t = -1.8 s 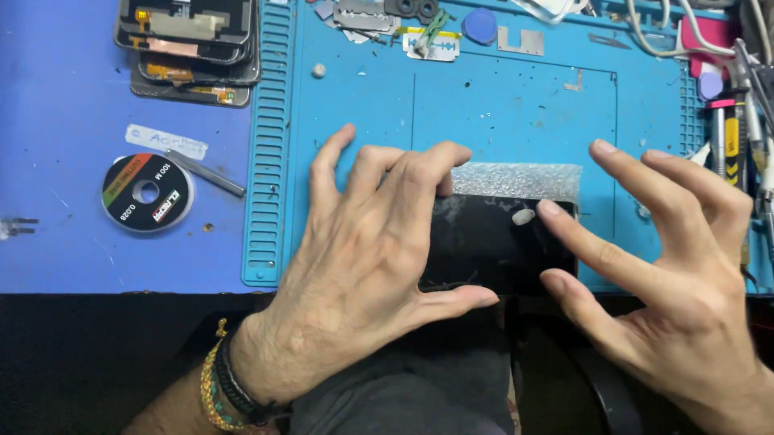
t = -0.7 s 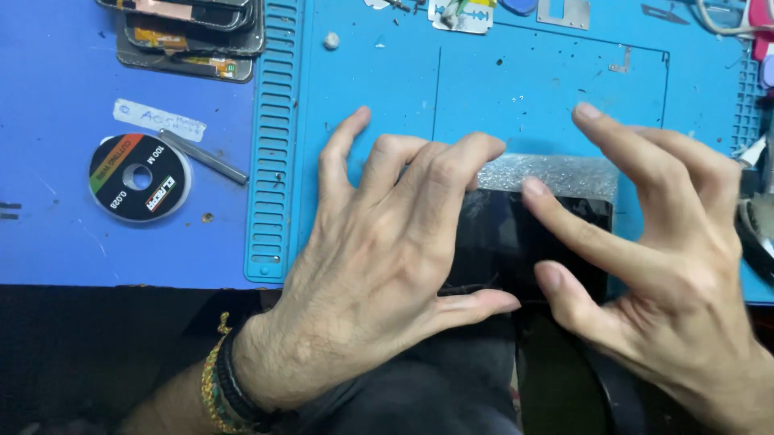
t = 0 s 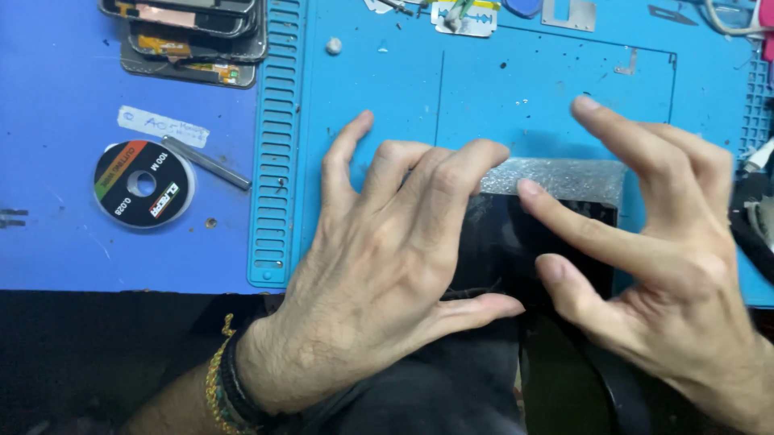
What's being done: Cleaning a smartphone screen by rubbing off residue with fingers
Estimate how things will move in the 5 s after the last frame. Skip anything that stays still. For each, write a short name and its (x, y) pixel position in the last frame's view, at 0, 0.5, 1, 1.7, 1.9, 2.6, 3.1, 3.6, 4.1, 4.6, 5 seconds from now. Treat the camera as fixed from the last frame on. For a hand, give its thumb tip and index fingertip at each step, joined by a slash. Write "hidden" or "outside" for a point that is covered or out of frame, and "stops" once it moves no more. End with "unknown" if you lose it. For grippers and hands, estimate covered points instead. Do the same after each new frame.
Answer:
small whitish glue wad: hidden hidden hidden hidden (555, 256) hidden hidden (548, 228) (527, 218) (526, 217) hidden
black smartphone screen: (502, 249) (503, 250) (508, 250) (519, 266) (536, 284) (532, 277) (527, 282) (509, 268) (498, 257) stops
left hand: (519, 318)/(495, 151) (518, 319)/(495, 152) (522, 320)/(495, 151) (522, 329)/(503, 166) (528, 344)/(511, 188) (523, 324)/(508, 184) (525, 335)/(512, 181) (522, 330)/(501, 168) (517, 325)/(494, 162) (517, 324)/(491, 162) (512, 309)/(488, 161)
right hand: (541, 254)/(524, 191) (541, 254)/(526, 191) (549, 257)/(536, 191) (525, 286)/(535, 207) (564, 310)/(562, 241) (513, 290)/(518, 211) (540, 301)/(544, 230) (561, 294)/(556, 223) (543, 279)/(536, 208) (548, 270)/(536, 209) (514, 267)/(506, 194)

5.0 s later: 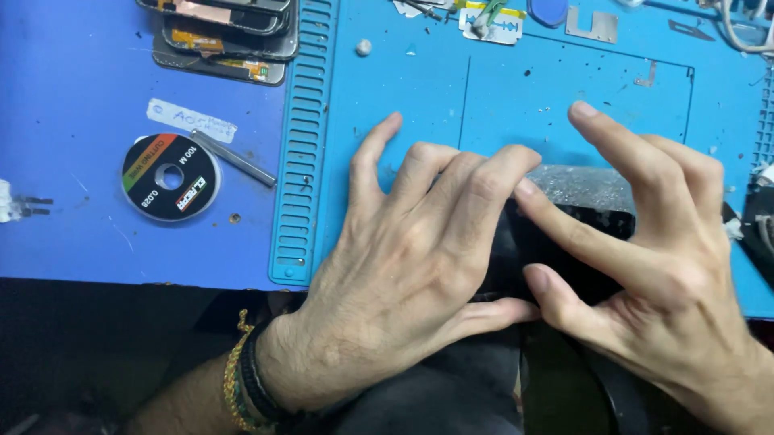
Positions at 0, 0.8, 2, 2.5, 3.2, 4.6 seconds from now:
small whitish glue wad: hidden hidden (516, 222) (507, 223) hidden (480, 252)
black smartphone screen: (522, 251) (523, 246) (519, 252) (516, 256) (516, 258) (494, 276)
left hand: (530, 308)/(521, 158) (538, 302)/(527, 158) (532, 319)/(526, 160) (535, 322)/(517, 164) (550, 316)/(524, 157) (462, 341)/(451, 192)
right hand: (534, 265)/(528, 193) (528, 266)/(524, 191) (533, 294)/(528, 221) (516, 300)/(518, 225) (504, 308)/(512, 225) (505, 314)/(492, 252)

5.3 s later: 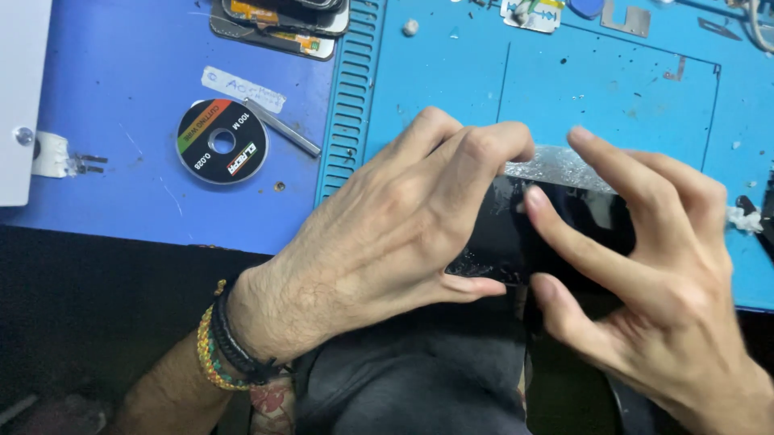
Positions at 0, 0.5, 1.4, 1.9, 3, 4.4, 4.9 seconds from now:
small whitish glue wad: (521, 207) (521, 204) (521, 199) (517, 200) (509, 179) (521, 189) (549, 196)
right hand: (539, 267)/(530, 202) (524, 268)/(523, 195) (529, 282)/(533, 202) (543, 279)/(528, 207) (532, 244)/(525, 176) (528, 290)/(531, 177) (575, 281)/(573, 190)

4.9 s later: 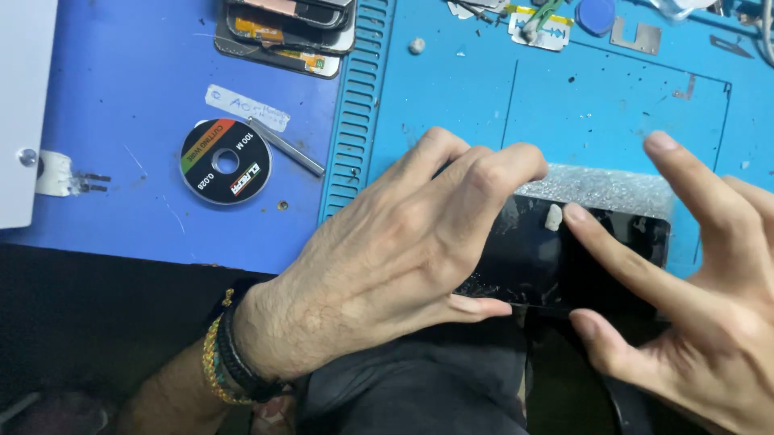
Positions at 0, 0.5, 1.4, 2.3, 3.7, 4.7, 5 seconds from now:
small whitish glue wad: (553, 217) (515, 184) (523, 184) (544, 201) (556, 222) (527, 233) (536, 237)
black smartphone screen: (559, 253) (568, 252) (567, 253) (564, 251) (569, 261) (553, 268) (552, 266)
left hand: (501, 323)/(529, 169) (512, 326)/(530, 166) (514, 327)/(533, 171) (505, 328)/(527, 167) (514, 332)/(531, 179) (519, 345)/(533, 151) (477, 324)/(508, 175)
right hand: (577, 305)/(577, 213) (530, 280)/(531, 185) (554, 261)/(531, 186) (595, 260)/(556, 203) (574, 282)/(562, 225) (559, 245)/(535, 234) (571, 252)/(544, 237)

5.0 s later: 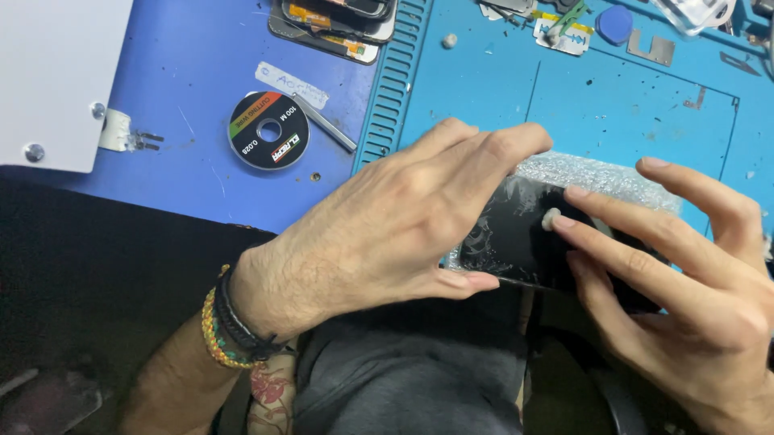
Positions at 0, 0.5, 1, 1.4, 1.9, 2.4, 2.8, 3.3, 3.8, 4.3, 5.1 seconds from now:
small whitish glue wad: (550, 219) (536, 206) (540, 210) (534, 202) (538, 208) (537, 209) (533, 191) (534, 192) (528, 197) (530, 198) (521, 203)
left hand: (489, 298)/(534, 149) (491, 299)/(523, 140) (497, 306)/(528, 148) (497, 299)/(518, 151) (501, 291)/(521, 151) (498, 301)/(517, 156) (493, 295)/(517, 153) (497, 297)/(519, 156) (495, 297)/(518, 148) (507, 299)/(518, 154) (497, 301)/(519, 153)
right hand: (582, 234)/(558, 217) (547, 270)/(525, 211) (561, 272)/(541, 220) (553, 261)/(528, 206) (584, 257)/(547, 211) (590, 259)/(546, 213) (547, 253)/(514, 197) (550, 256)/(521, 198) (573, 256)/(534, 205) (580, 260)/(539, 206) (542, 272)/(532, 207)

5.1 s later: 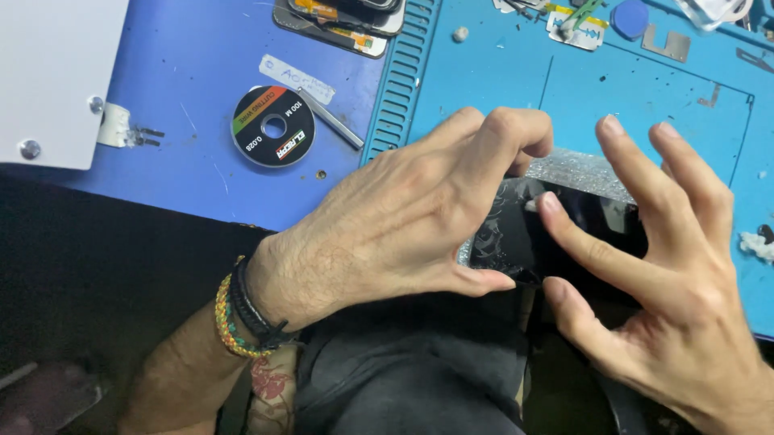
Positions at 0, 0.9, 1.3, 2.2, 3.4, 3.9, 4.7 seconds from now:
small whitish glue wad: (532, 204) (531, 207) (531, 208) (539, 217) (556, 218) (586, 233) (537, 210)
right hand: (552, 275)/(544, 209) (536, 257)/(524, 192) (562, 279)/(538, 216) (555, 274)/(551, 210) (577, 287)/(571, 207) (620, 311)/(621, 238) (535, 309)/(553, 194)

